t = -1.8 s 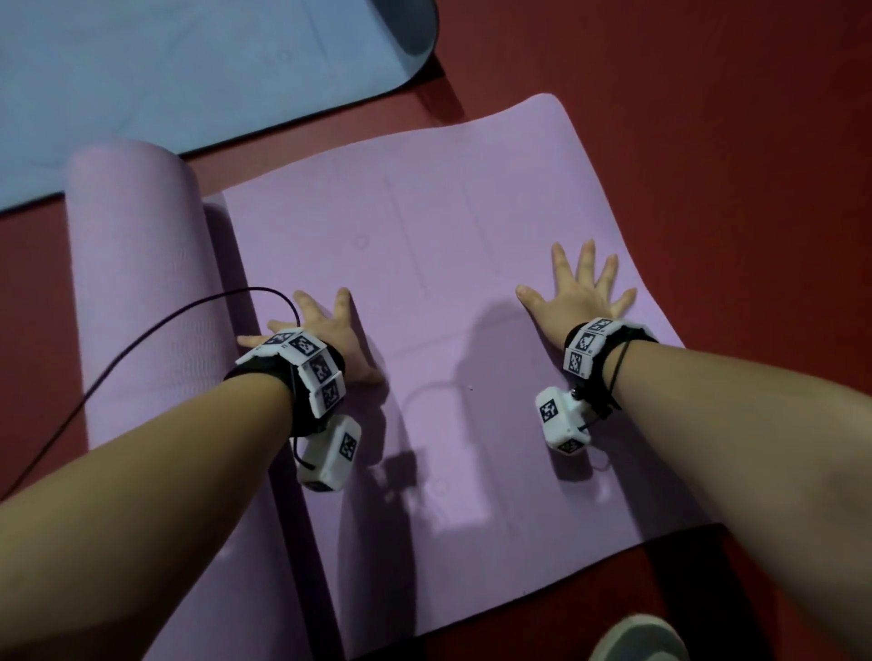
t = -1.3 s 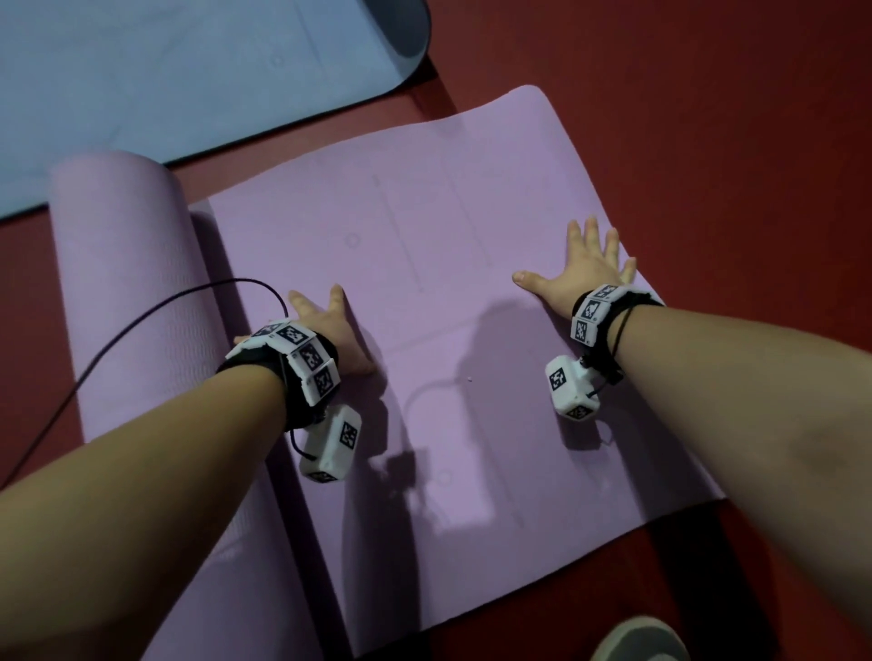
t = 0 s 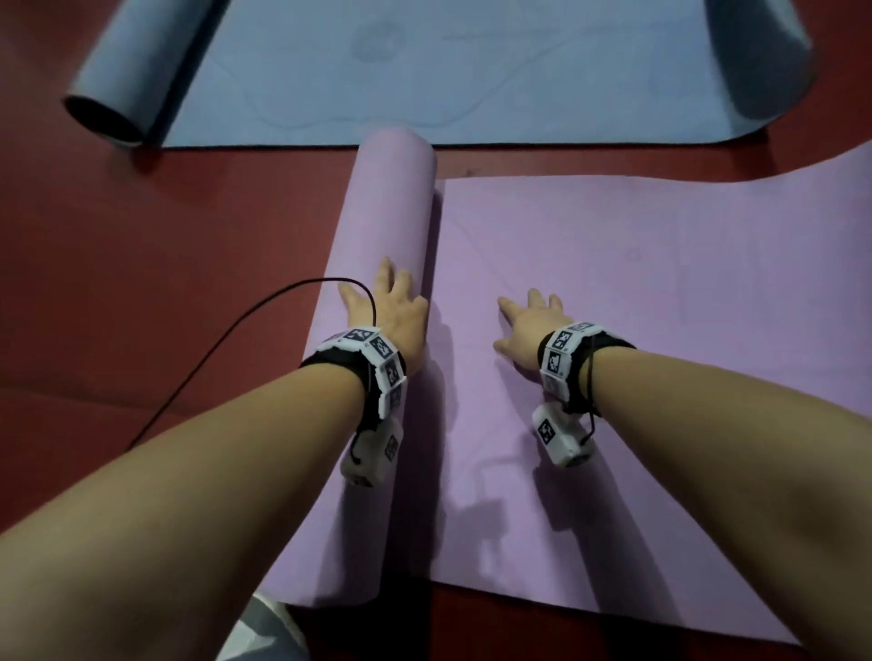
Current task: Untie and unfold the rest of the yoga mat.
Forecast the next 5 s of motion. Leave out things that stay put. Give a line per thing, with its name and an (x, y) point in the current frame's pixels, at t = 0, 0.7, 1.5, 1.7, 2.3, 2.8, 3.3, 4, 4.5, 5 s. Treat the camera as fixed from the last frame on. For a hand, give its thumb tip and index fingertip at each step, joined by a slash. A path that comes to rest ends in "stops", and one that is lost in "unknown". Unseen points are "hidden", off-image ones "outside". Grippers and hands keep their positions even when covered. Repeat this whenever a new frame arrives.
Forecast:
purple yoga mat: (497, 382) (419, 376) (406, 302) (419, 310) (408, 311) (281, 372) (224, 317) (180, 308) (155, 326) (152, 335)
left hand: (419, 344)/(411, 305) (314, 316)/(286, 262) (276, 306)/(259, 240) (267, 303)/(247, 237) (242, 340)/(199, 271) (185, 334)/(156, 268) (109, 322)/(127, 288) (56, 350)/(30, 292) (13, 341)/outside (1, 372)/outside
right hand: (498, 341)/(503, 297) (387, 335)/(393, 284) (317, 346)/(345, 283) (318, 344)/(344, 283) (318, 349)/(345, 285) (304, 353)/(333, 305) (196, 326)/(196, 321) (71, 305)/(141, 310) (33, 306)/(73, 303) (24, 330)/(49, 299)

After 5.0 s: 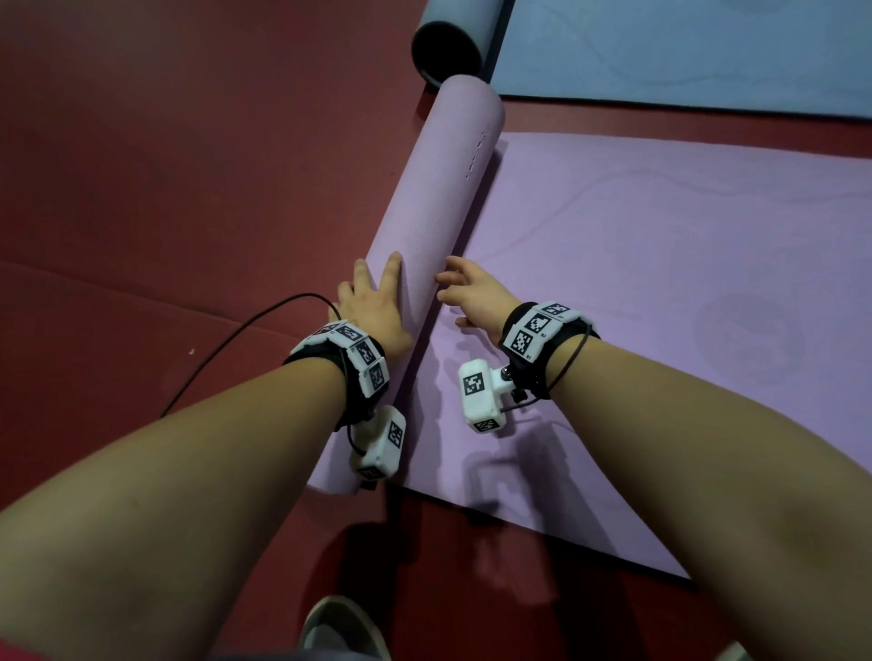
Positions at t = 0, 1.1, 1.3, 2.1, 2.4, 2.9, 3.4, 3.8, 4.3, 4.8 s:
purple yoga mat: (606, 320) (499, 286) (491, 290) (461, 269) (464, 263) (459, 276) (370, 275) (308, 254) (259, 242) (282, 259)
left hand: (401, 339)/(394, 258) (346, 318)/(299, 259) (315, 300)/(278, 258) (242, 276)/(248, 245) (271, 320)/(276, 267) (290, 312)/(250, 239) (218, 293)/(197, 246) (186, 282)/(192, 262) (137, 293)/(148, 262) (127, 291)/(119, 306)
right hand: (439, 294)/(444, 260) (427, 299)/(433, 274) (428, 307)/(431, 277) (332, 306)/(339, 276) (332, 298)/(346, 280) (334, 288)/(351, 274) (328, 284)/(352, 272) (228, 258)/(236, 251) (141, 232)/(145, 220) (150, 272)/(150, 224)

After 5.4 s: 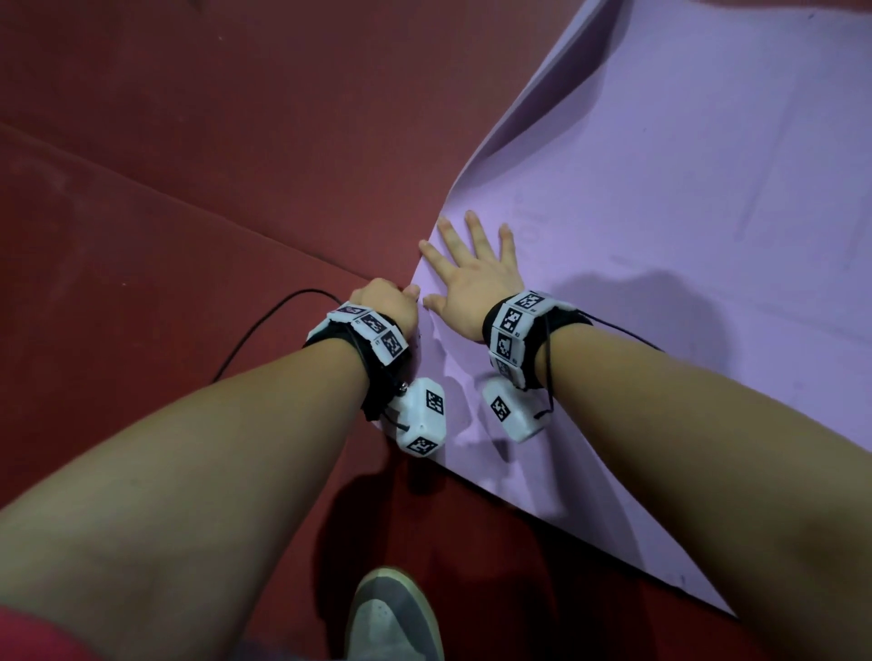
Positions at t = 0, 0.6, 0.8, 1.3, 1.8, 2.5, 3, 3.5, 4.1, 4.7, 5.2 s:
purple yoga mat: (654, 293) (688, 249) (672, 223) (625, 293) (629, 310) (636, 285) (639, 345) (675, 278) (681, 296) outside hidden
left hand: (412, 286)/(396, 303) (452, 310)/(442, 219) (449, 300)/(444, 223) (466, 221)/(463, 188) (492, 226)/(500, 129) (487, 224)/(496, 128) (462, 242)/(467, 235) (402, 348)/(407, 282) (420, 356)/(401, 286) (557, 434)/(534, 363) unknown
right hand: (423, 293)/(424, 238) (478, 222)/(467, 175) (469, 198)/(468, 149) (497, 144)/(500, 92) (515, 132)/(500, 93) (521, 110)/(519, 54) (559, 230)/(504, 166) (461, 302)/(408, 266) (474, 316)/(441, 259) outside unknown

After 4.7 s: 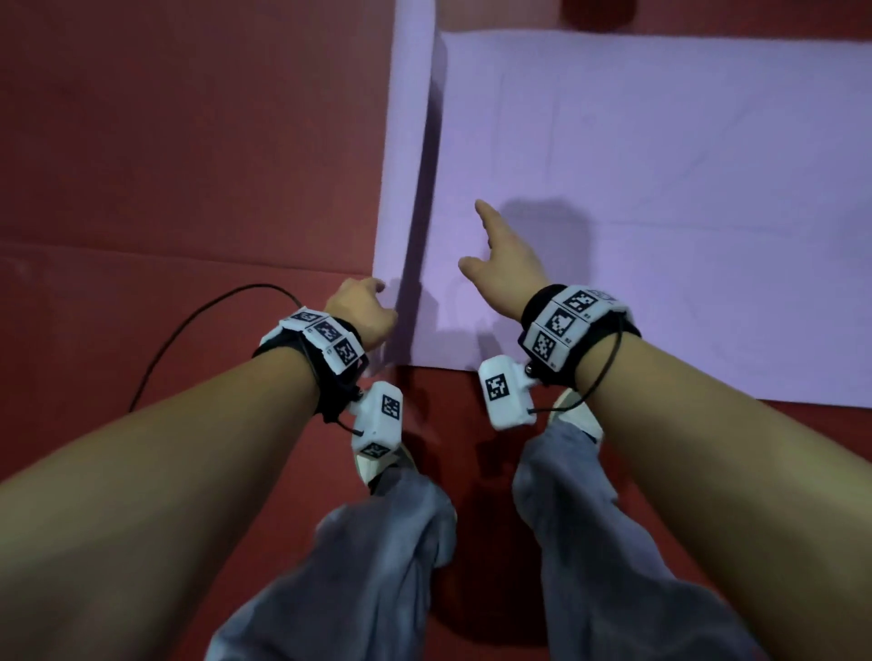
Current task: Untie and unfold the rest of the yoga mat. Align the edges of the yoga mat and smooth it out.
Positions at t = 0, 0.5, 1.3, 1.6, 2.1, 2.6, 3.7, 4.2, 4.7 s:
purple yoga mat: (640, 225) outside stops

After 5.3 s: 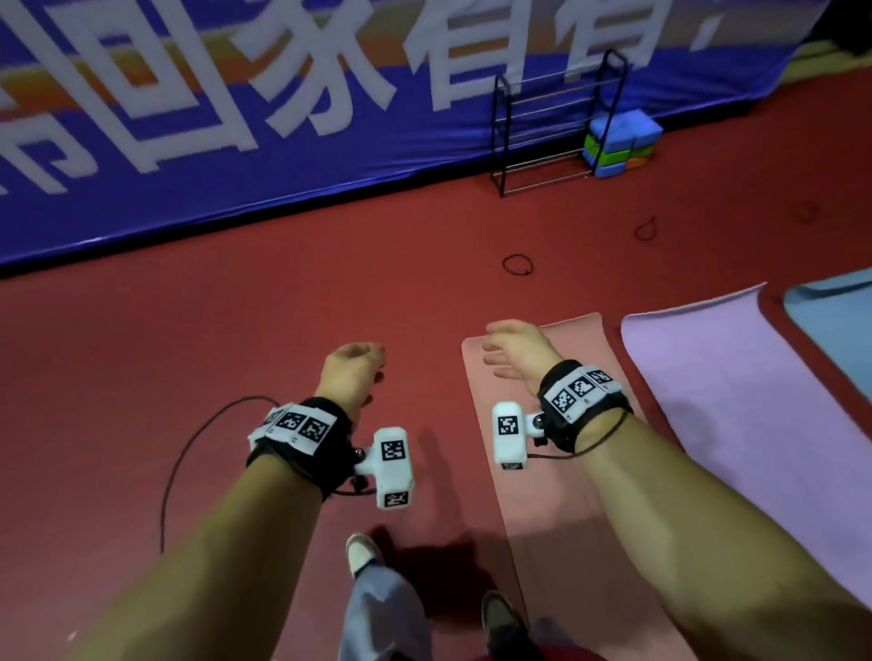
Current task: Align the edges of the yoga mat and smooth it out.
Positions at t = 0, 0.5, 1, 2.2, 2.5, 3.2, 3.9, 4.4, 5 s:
salmon pink yoga mat: (579, 525) (579, 525) (579, 525) (579, 525) (579, 525) (533, 374) (523, 369) (523, 371) (526, 377)
left hand: (383, 349)/(386, 351) (418, 195)/(422, 191) (464, 181)/(469, 183) (480, 307)/(482, 306) (478, 323)/(479, 322) (472, 336)/(474, 337) (469, 339)/(476, 340) (478, 339)/(480, 343) (485, 340)/(482, 342)
right hand: (487, 340)/(483, 330) (492, 223)/(498, 221) (516, 204)/(519, 194) (509, 323)/(512, 323) (504, 327)/(507, 326) (496, 331)/(499, 327) (484, 328)/(485, 330) (482, 331)/(484, 334) (488, 344)/(492, 345)

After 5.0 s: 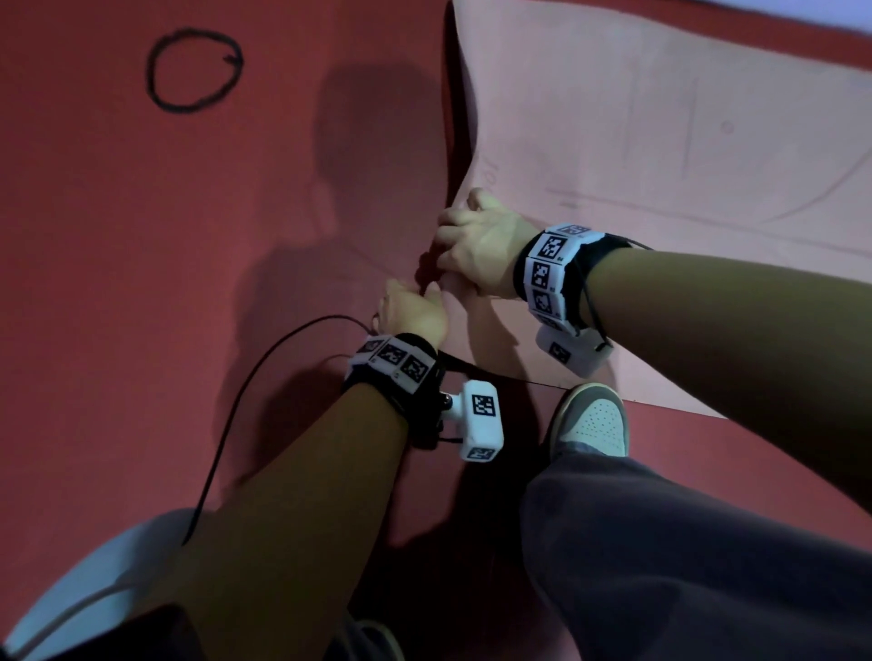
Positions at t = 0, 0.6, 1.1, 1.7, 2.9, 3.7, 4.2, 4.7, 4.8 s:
salmon pink yoga mat: (668, 218) (676, 218) (690, 225) (686, 223) (601, 185) (625, 173) (626, 244) (635, 246) (639, 246)
left hand: (431, 280)/(423, 290) (497, 299)/(459, 284) (497, 288)/(489, 283) (495, 286)/(477, 285) (421, 227)/(400, 180) (452, 195)/(410, 186) (487, 171)/(449, 172) (496, 200)/(478, 187) (498, 200)/(481, 192)
right hand: (463, 277)/(457, 268) (468, 270)/(471, 265) (489, 266)/(488, 262) (474, 270)/(485, 264) (442, 196)/(416, 162) (432, 137)/(422, 131) (464, 131)/(427, 100) (503, 129)/(483, 115) (508, 135)/(500, 124)

